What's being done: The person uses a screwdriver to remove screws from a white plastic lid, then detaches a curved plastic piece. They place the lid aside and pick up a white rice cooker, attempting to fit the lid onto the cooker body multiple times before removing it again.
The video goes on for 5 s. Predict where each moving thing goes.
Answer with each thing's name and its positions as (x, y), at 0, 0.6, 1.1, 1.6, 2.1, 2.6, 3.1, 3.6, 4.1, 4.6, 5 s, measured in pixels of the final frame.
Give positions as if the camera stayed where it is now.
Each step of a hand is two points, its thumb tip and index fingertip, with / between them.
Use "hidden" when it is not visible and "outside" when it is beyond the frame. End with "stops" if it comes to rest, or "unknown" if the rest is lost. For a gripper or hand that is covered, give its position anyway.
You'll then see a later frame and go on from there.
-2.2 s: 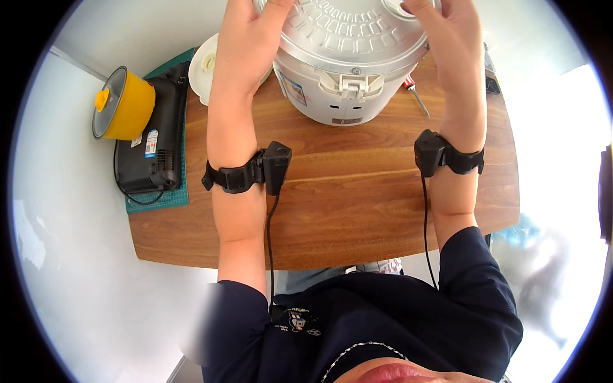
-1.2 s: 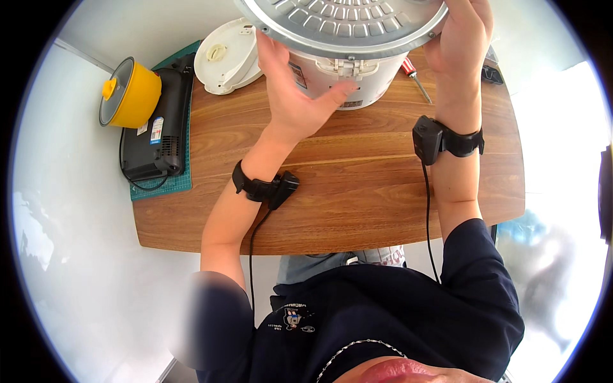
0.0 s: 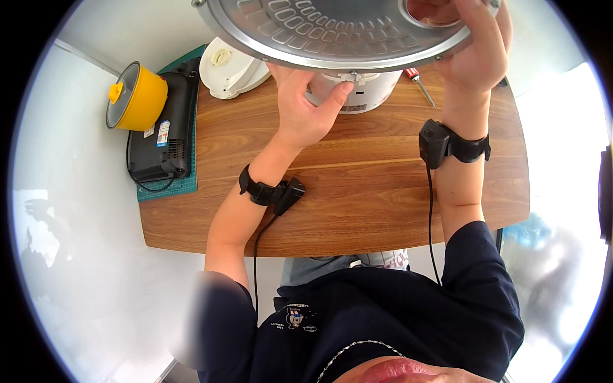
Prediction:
left hand: (346, 86)/(337, 57) (339, 88)/(298, 52) (328, 127)/(343, 135) (324, 115)/(348, 130) (312, 112)/(341, 127) (298, 101)/(332, 122) (299, 98)/(330, 119) (286, 101)/(324, 122) (336, 104)/(312, 87) (361, 91)/(294, 51) (367, 87)/(340, 47)

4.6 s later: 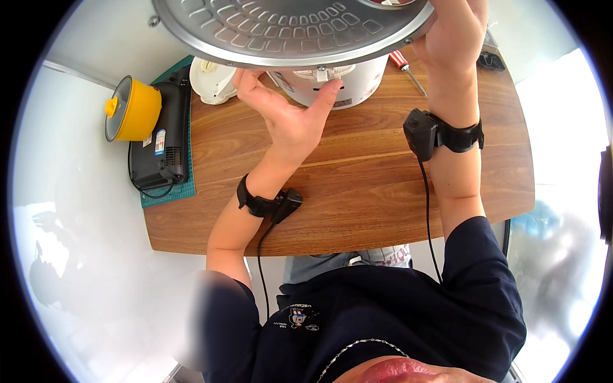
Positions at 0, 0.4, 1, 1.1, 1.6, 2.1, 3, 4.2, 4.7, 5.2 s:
round rice cooker lid with metal plate: (295, 17) (298, 10) (305, 6) (308, 6) (312, 9) (312, 10) (311, 12) stops
left hand: (341, 88)/(266, 57) (345, 83)/(314, 46) (339, 80)/(284, 42) (339, 79)/(274, 42) (340, 77)/(272, 44) (345, 77)/(275, 44) (342, 76)/(275, 44) (341, 75)/(286, 43) (334, 75)/(292, 42) (332, 74)/(308, 51)

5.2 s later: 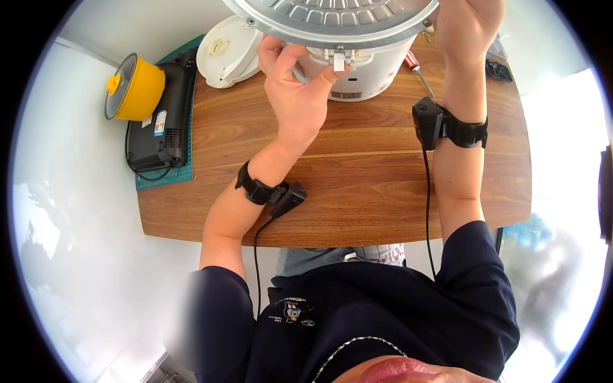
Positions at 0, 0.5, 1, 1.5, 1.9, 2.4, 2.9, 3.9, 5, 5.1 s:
round rice cooker lid with metal plate: (333, 8) (336, 6) (337, 3) (337, 6) (336, 6) (345, 4) (345, 3) (342, 5) (349, 6) (350, 6)

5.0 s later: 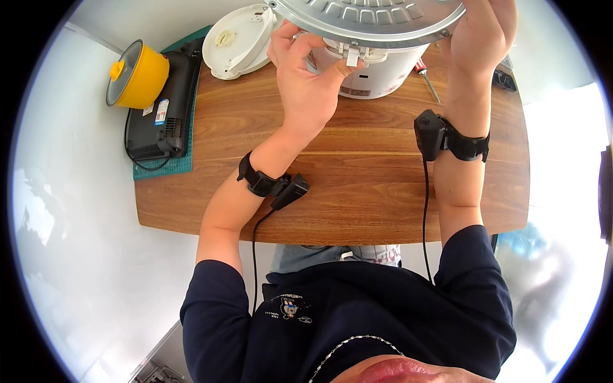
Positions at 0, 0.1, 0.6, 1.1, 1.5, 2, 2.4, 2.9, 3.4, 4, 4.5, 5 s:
round rice cooker lid with metal plate: (367, 8) (368, 8) (372, 10) (375, 12) (372, 18) (384, 22) (382, 22) (384, 21) (394, 23) (415, 24) stops
left hand: (361, 64)/(337, 45) (361, 65)/(336, 46) (366, 64)/(343, 48) (367, 64)/(339, 46) (361, 60)/(332, 41) (365, 60)/(331, 41) (367, 61)/(324, 38) (367, 58)/(326, 37) (369, 57)/(331, 38) (368, 57)/(340, 33) (372, 59)/(341, 27) (373, 59)/(344, 27)

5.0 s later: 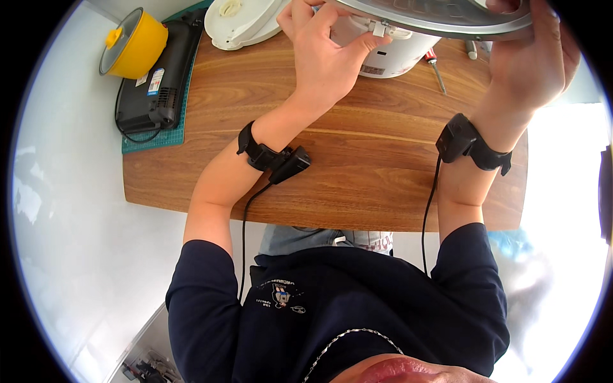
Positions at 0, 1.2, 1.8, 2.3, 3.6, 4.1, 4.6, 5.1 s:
round rice cooker lid with metal plate: (441, 10) (348, 128) (345, 127) (346, 132) (329, 114) stops
left hand: (390, 38)/(363, 4) (392, 44)/(373, 12) (384, 39)/(373, 17) (383, 43)/(372, 20) (352, 34)/(349, 10) (340, 28)/(339, 5) (335, 32)/(338, 6) (338, 37)/(345, 9)

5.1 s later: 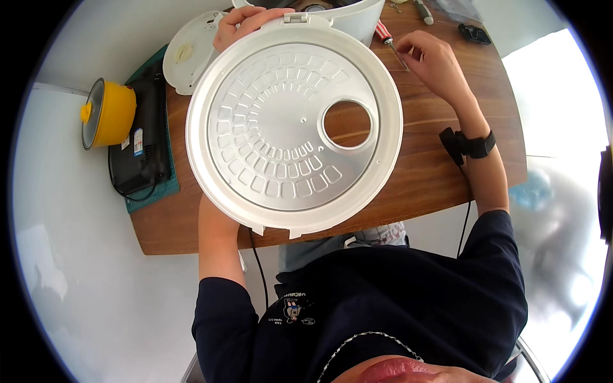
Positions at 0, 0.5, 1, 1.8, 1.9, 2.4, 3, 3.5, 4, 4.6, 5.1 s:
round rice cooker lid with metal plate: (294, 125) (294, 125) (294, 125) (296, 128) (295, 129) (298, 134) outside outside outside outside outside
left hand: (287, 45)/(283, 17) (295, 39)/(283, 18) (293, 43)/(286, 17) (289, 31)/(288, 15) (290, 32)/(287, 15) (291, 38)/(289, 19) (341, 31)/(316, 9) (334, 29)/(301, 14) (334, 32)/(300, 16) (326, 28)/(297, 12) (333, 24)/(299, 11)
right hand: (405, 53)/(403, 48) (405, 38)/(403, 31) (397, 25)/(393, 3) (355, 88)/(352, 69) (353, 90)/(352, 69) (354, 86)/(350, 58) outside outside outside outside outside

